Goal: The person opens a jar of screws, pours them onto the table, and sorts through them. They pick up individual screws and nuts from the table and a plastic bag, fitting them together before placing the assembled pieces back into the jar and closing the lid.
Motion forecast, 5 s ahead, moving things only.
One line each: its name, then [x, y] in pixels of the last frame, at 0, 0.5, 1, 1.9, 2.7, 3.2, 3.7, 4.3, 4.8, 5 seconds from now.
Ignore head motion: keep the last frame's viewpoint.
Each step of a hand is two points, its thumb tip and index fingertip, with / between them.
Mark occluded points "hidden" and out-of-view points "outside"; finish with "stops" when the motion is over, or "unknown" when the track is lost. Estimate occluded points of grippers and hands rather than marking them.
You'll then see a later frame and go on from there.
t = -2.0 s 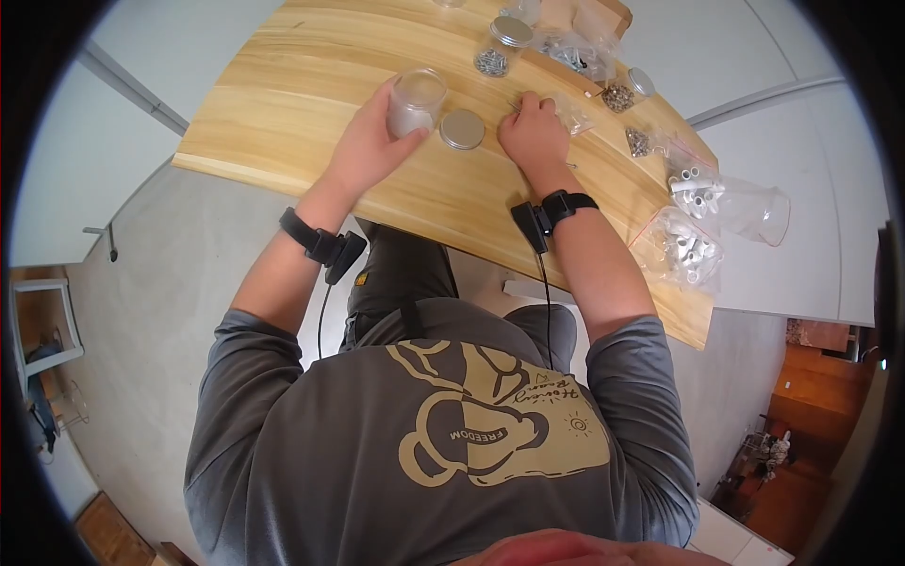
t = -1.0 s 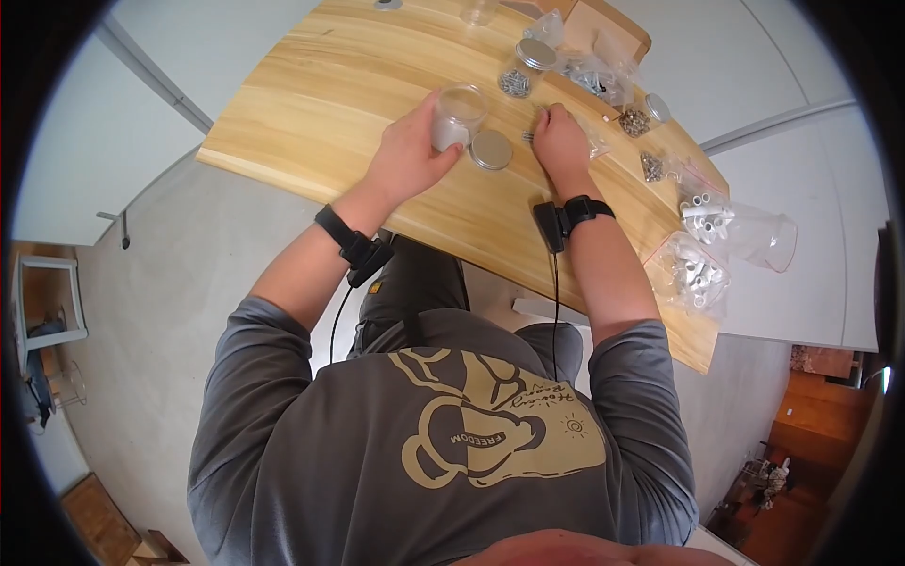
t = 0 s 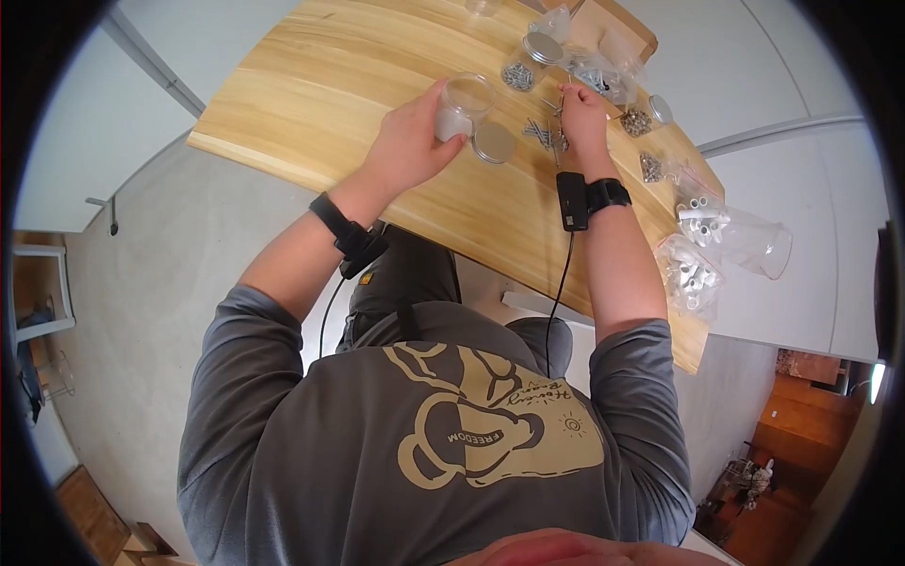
clear plastic jar: [461, 109] [467, 109] [481, 106] [505, 108] stops
handful of long screws: [557, 125] [563, 121] [569, 102] [513, 71] [520, 43] [508, 81] [495, 121] stops
left hand: [462, 138]/[450, 83] [462, 137]/[451, 81] [476, 139]/[469, 87] [493, 39]/[502, 29] [494, 52]/[501, 52] [495, 53]/[500, 52] [488, 68]/[493, 42] [481, 65]/[483, 32] [482, 64]/[492, 38] [484, 63]/[497, 40]
right hand: [565, 86]/[557, 89] [573, 93]/[562, 91] [575, 68]/[564, 66] [522, 29]/[508, 28] [510, 28]/[509, 33] [509, 33]/[504, 51] [521, 36]/[510, 47] [518, 43]/[508, 57] [503, 73]/[508, 78] [506, 79]/[508, 77]

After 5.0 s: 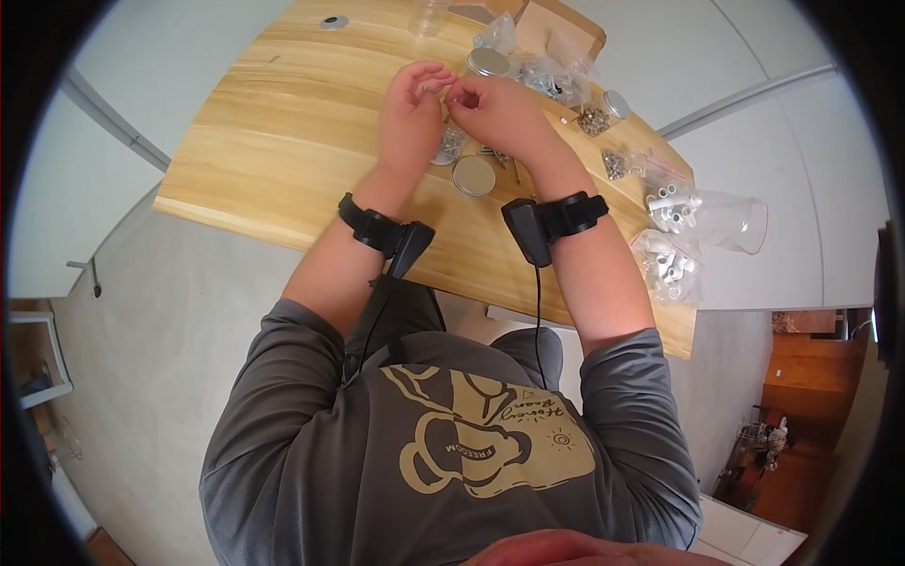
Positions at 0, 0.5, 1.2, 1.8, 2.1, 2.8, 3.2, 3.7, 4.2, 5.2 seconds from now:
small bunch of long screws: [493, 153] [493, 153] [493, 153] [495, 152] [495, 144] [522, 103] [469, 103] hidden hidden hidden
left hand: [430, 92]/[440, 67] [452, 95]/[470, 74] [468, 102]/[481, 98] [444, 87]/[459, 83] [440, 88]/[461, 88] [437, 86]/[463, 84] [433, 84]/[461, 84] [429, 80]/[461, 78] stops
right hand: [453, 107]/[456, 103] [530, 166]/[530, 165] [520, 183]/[513, 157] [504, 160]/[498, 149] [501, 153]/[500, 144] [519, 109]/[513, 103] [473, 107]/[465, 105] [451, 94]/[450, 88] [494, 146]/[506, 132] [492, 146]/[502, 145]

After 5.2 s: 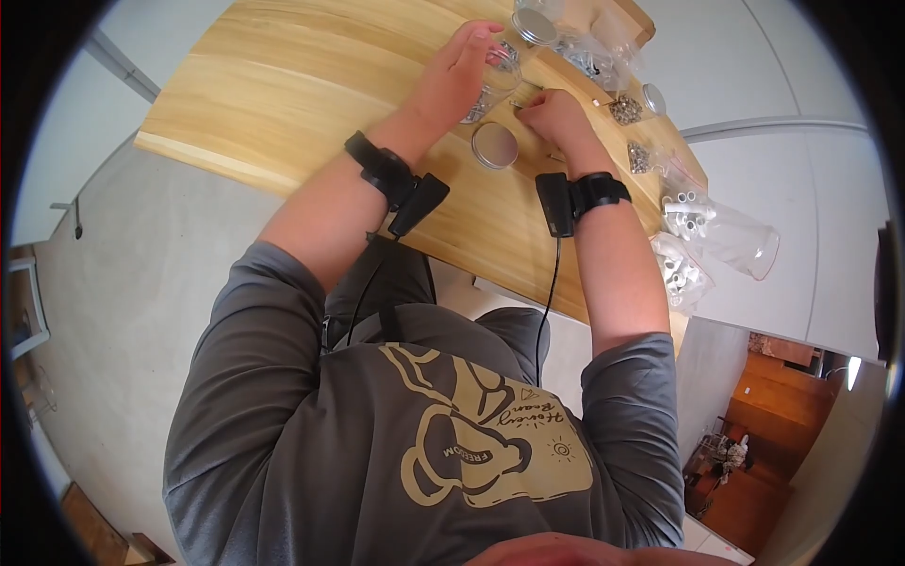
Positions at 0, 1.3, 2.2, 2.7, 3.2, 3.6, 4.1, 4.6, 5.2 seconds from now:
silver metal jar lid: [493, 144] [493, 144] [493, 144] [493, 144] [493, 144] [493, 144] [493, 144] [542, 87] [492, 64]
clear plastic jar: [491, 82] [491, 82] [491, 82] [491, 82] [491, 82] [491, 82] [491, 82] [484, 85] [476, 98]
few long screws: [519, 108] [531, 85] [546, 136] [550, 136] [519, 63] [500, 71] hidden hidden hidden
left hand: [480, 32]/[503, 32] [476, 31]/[499, 32] [480, 32]/[502, 31] [480, 33]/[497, 32] [470, 26]/[497, 29] [470, 28]/[496, 29] [463, 25]/[495, 37] [454, 24]/[498, 44] [454, 24]/[498, 38]
right hand: [520, 113]/[530, 115] [531, 87]/[539, 79] [551, 150]/[557, 145] [555, 149]/[561, 146] [532, 77]/[535, 69] [511, 76]/[497, 72] [520, 138]/[525, 115] [526, 108]/[543, 70] [479, 82]/[496, 59]

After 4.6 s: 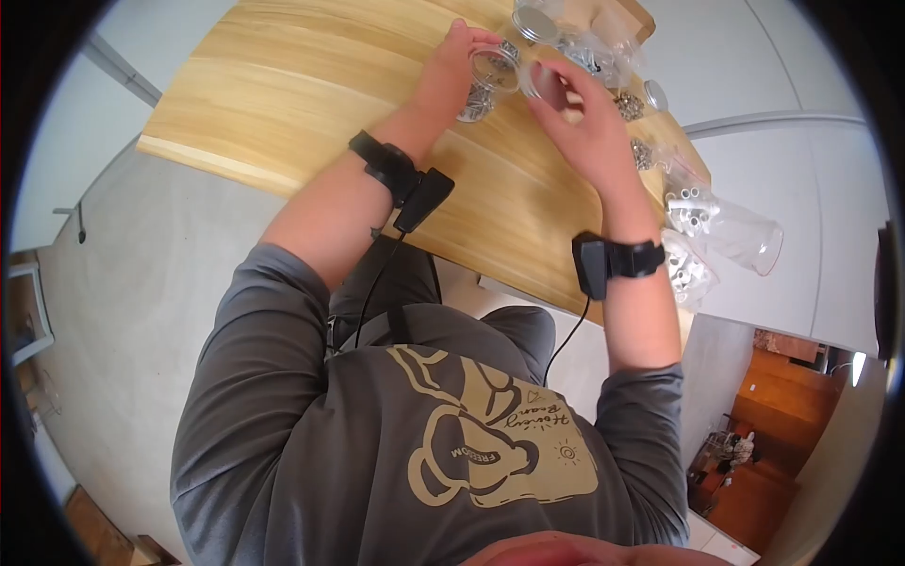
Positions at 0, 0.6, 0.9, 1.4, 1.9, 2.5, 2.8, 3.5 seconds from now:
silver metal jar lid: [544, 85] [494, 62] [493, 64] [498, 65] [504, 66] [510, 70] [521, 72] [514, 67]
clear plastic jar: [486, 83] [478, 97] [479, 96] [479, 98] [481, 98] [486, 99] [504, 92] [500, 83]
left hand: [455, 23]/[500, 43] [455, 23]/[499, 36] [461, 25]/[500, 39] [474, 36]/[495, 37] [468, 27]/[503, 33] [490, 31]/[513, 28] [518, 102]/[522, 63] [518, 103]/[512, 59]
right hand: [529, 106]/[544, 68] [481, 81]/[498, 58] [500, 60]/[516, 55] [524, 67]/[522, 52] [526, 61]/[524, 48] [526, 86]/[502, 50] [533, 88]/[510, 50] [513, 63]/[534, 56]

